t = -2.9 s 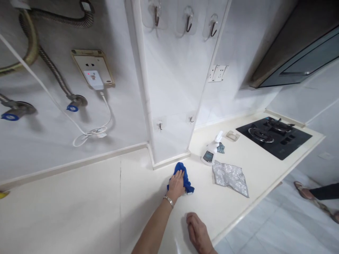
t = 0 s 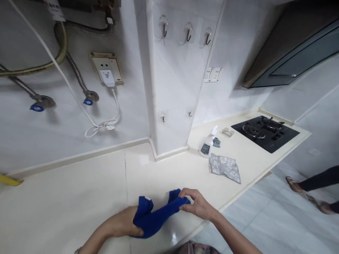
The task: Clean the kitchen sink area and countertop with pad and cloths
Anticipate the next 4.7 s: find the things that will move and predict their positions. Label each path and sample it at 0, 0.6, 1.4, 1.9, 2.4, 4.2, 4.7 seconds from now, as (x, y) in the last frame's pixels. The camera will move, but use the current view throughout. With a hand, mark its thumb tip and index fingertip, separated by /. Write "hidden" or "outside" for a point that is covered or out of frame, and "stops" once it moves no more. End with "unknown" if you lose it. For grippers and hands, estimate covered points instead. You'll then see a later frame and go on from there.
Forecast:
blue cleaning cloth: (158, 214) (150, 190) (150, 205) (135, 212) (70, 238) (142, 182) (108, 224)
left hand: (143, 232)/(149, 213) (131, 169)/(115, 160) (146, 211)/(144, 198) (130, 220)/(127, 205) (66, 247)/(57, 238) (141, 189)/(139, 178) unknown
right hand: (179, 207)/(181, 203) (166, 164)/(166, 161) (153, 203)/(145, 194) (136, 212)/(129, 200) (66, 241)/(54, 233) (147, 182)/(142, 173) unknown

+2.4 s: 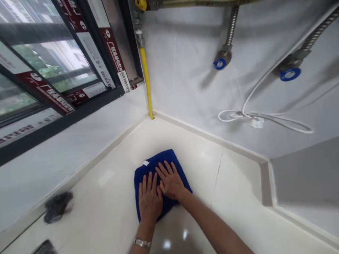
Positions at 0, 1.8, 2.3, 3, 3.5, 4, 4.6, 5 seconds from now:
blue cleaning cloth: (160, 183) (231, 202) (184, 205) (115, 210) (107, 181) (106, 183) (87, 207) (86, 202)
left hand: (157, 187)/(156, 174) (225, 208)/(234, 197) unknown
right hand: (158, 183)/(156, 168) (234, 206)/(237, 192) unknown

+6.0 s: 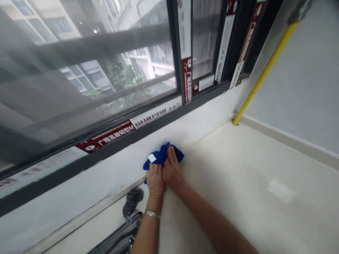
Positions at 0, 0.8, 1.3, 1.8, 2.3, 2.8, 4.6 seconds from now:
blue cleaning cloth: (163, 159) (171, 186) (224, 177) (178, 174) outside outside outside
left hand: (161, 171)/(161, 163) (179, 212)/(179, 195) (164, 250)/(159, 227) outside/(144, 248) outside outside unknown
right hand: (164, 166)/(162, 153) (184, 184)/(182, 171) (220, 174)/(220, 162) (169, 185)/(171, 172) outside outside outside

